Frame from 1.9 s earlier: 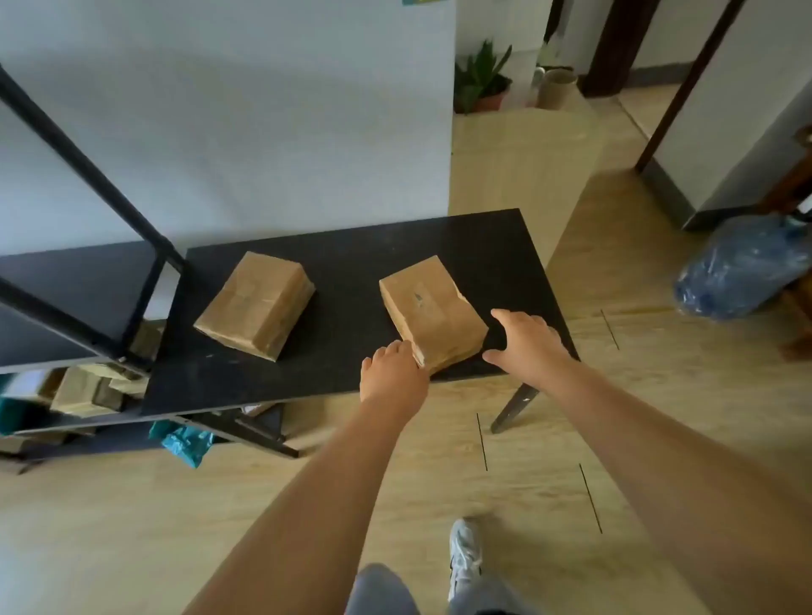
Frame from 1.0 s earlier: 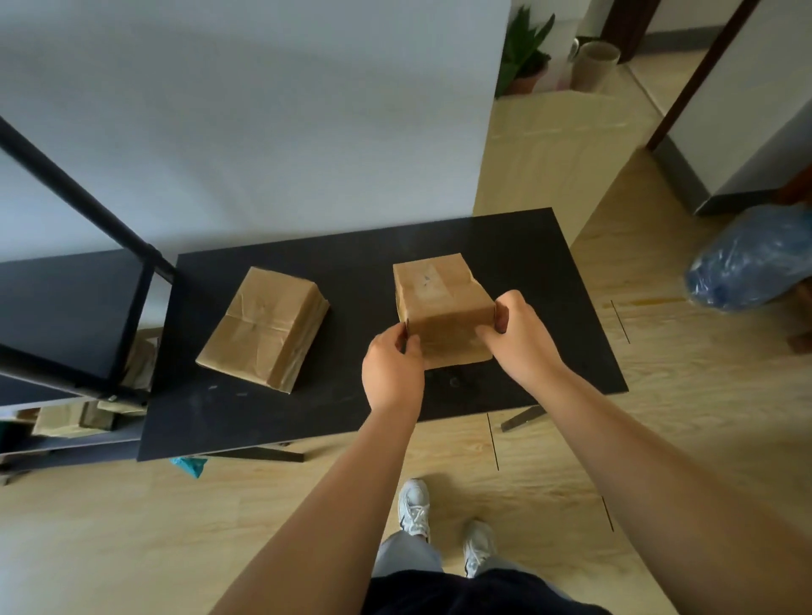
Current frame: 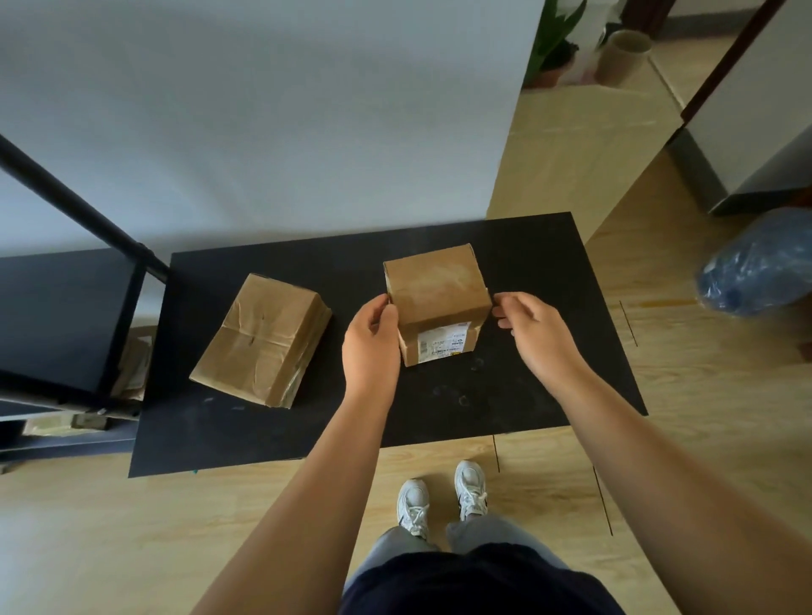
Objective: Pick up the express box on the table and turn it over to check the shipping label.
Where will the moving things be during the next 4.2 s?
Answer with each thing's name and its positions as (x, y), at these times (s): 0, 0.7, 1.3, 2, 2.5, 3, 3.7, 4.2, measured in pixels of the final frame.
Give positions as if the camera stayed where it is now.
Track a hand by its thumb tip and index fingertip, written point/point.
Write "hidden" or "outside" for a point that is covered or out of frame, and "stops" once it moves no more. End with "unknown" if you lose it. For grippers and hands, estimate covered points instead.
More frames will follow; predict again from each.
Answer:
brown cardboard express box with shipping label: (438, 304) (442, 308) (443, 334) (451, 316) (451, 327) (453, 327) (454, 338) (456, 336)
left hand: (386, 308)/(379, 292) (415, 333)/(403, 320) (408, 348)/(402, 328) (422, 338)/(415, 302) (423, 347)/(425, 323) (412, 331)/(419, 298) (422, 341)/(405, 324) (428, 337)/(407, 331)
right hand: (506, 298)/(497, 292) (486, 313)/(483, 312) (472, 336)/(479, 302) (480, 330)/(487, 295) (479, 349)/(474, 329) (494, 331)/(493, 313) (479, 339)/(497, 315) (481, 331)/(491, 316)

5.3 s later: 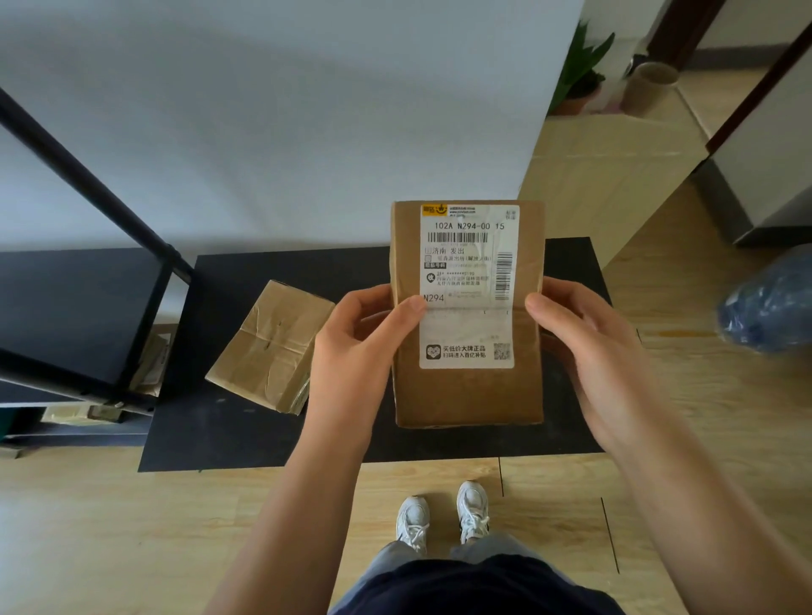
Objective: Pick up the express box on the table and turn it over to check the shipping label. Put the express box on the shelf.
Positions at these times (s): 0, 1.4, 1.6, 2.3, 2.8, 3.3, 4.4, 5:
brown cardboard express box with shipping label: (467, 313) (418, 324) (380, 363) outside outside outside outside hidden
left hand: (418, 301)/(403, 291) (365, 321)/(353, 308) (321, 363)/(309, 347) outside outside outside outside outside
right hand: (534, 305)/(516, 284) (470, 313)/(465, 280) (422, 348)/(429, 306) outside/(104, 549) outside outside outside outside

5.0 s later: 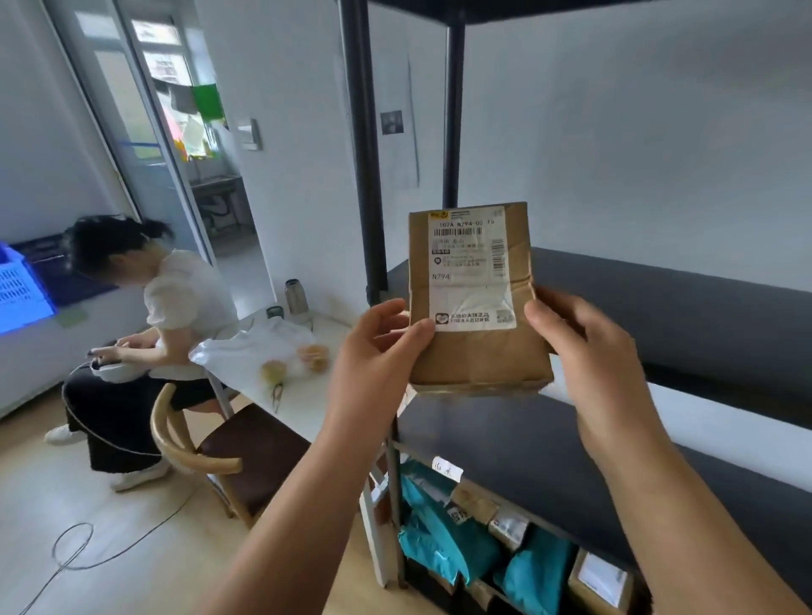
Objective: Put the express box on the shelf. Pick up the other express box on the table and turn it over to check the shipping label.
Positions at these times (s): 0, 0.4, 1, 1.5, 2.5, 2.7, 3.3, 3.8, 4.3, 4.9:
brown cardboard express box with shipping label: (476, 298) (472, 226) (467, 242) (465, 239) hidden hidden hidden hidden hidden hidden
left hand: (429, 321)/(416, 303) (425, 244)/(434, 228) (439, 217)/(455, 225) (449, 214)/(445, 181) outside unknown
right hand: (532, 301)/(525, 287) (516, 223)/(518, 222) (503, 223)/(503, 232) (521, 218)/(544, 211) unknown

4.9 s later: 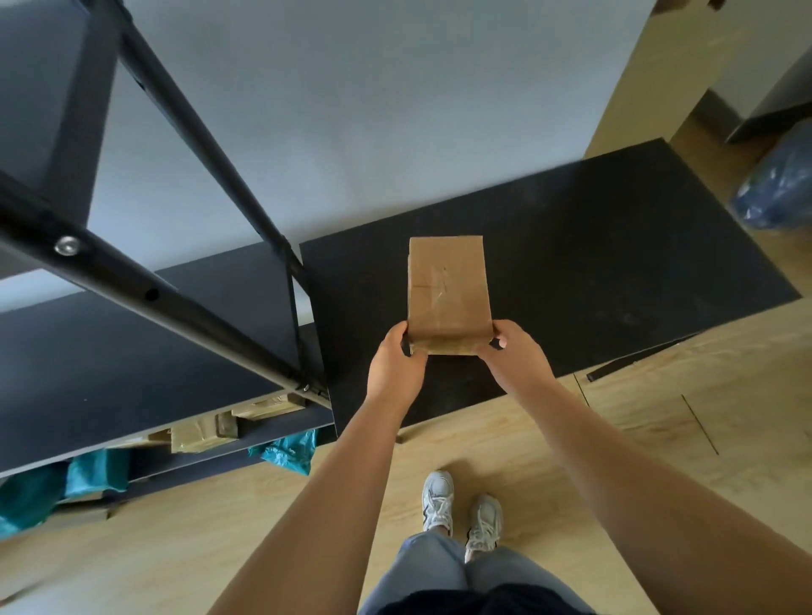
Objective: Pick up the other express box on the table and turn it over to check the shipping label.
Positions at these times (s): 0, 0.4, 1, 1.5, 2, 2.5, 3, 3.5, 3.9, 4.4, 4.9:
brown cardboard express box with shipping label: (449, 294) (448, 276) (437, 287) (435, 287) (452, 312) (454, 318) (455, 317) (443, 302) (441, 308) (443, 310) (444, 318)
left hand: (427, 341)/(409, 319) (415, 288)/(400, 258) (386, 279)/(384, 271) (424, 315)/(415, 315) (423, 322)/(415, 318) (421, 327)/(408, 313) (416, 337)/(419, 281) (428, 327)/(404, 317) (410, 319)/(409, 276) (414, 335)/(399, 294) (424, 339)/(420, 339)
right hand: (477, 338)/(486, 324) (474, 281)/(488, 253) (478, 246)/(474, 238) (474, 297)/(470, 292) (471, 309)/(467, 287) (475, 309)/(475, 276) (484, 297)/(486, 266) (482, 319)/(472, 292) (491, 323)/(468, 302) (479, 319)/(468, 284) (468, 328)/(477, 300)

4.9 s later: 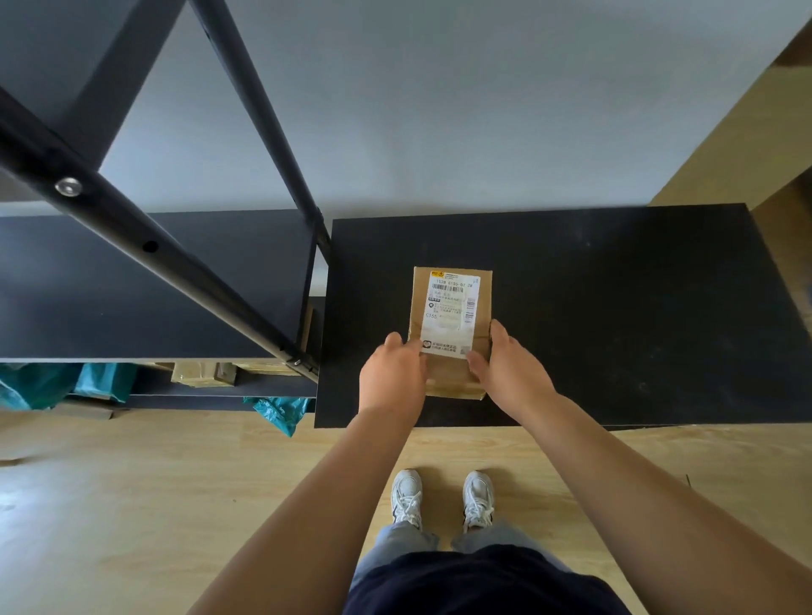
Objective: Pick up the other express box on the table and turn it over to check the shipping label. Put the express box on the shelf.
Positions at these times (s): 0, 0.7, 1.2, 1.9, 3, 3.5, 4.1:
brown cardboard express box with shipping label: (450, 332) (456, 339) (469, 304) (484, 255) (539, 254) (493, 317) (269, 501)
left hand: (420, 350)/(418, 348) (436, 348)/(432, 349) (443, 327)/(417, 306) (432, 295)/(416, 258) (474, 295)/(451, 245) (459, 342)/(430, 322) (223, 544)/(219, 518)
right hand: (468, 351)/(487, 324) (479, 340)/(488, 338) (501, 296)/(511, 296) (532, 262)/(540, 226) (598, 262)/(599, 225) (530, 298)/(540, 286) (280, 470)/(317, 444)

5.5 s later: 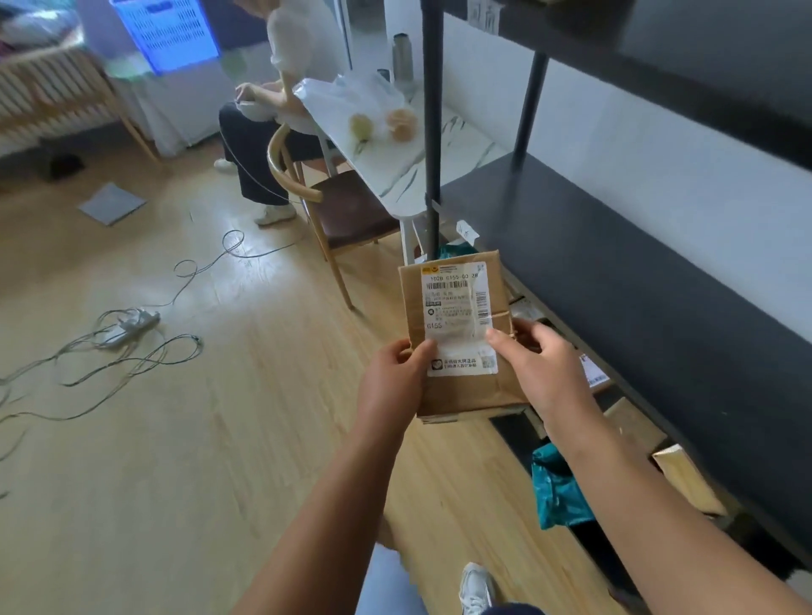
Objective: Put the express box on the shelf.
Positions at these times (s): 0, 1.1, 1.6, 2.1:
brown cardboard express box with shipping label: (462, 336) (484, 177) (508, 169) (504, 162)
left hand: (431, 338)/(431, 347) (463, 167)/(476, 172) (487, 160)/(489, 160) (474, 173)/(478, 170)
right hand: (492, 329)/(494, 327) (497, 181)/(506, 190) (514, 177)/(540, 182) (510, 197)/(534, 209)

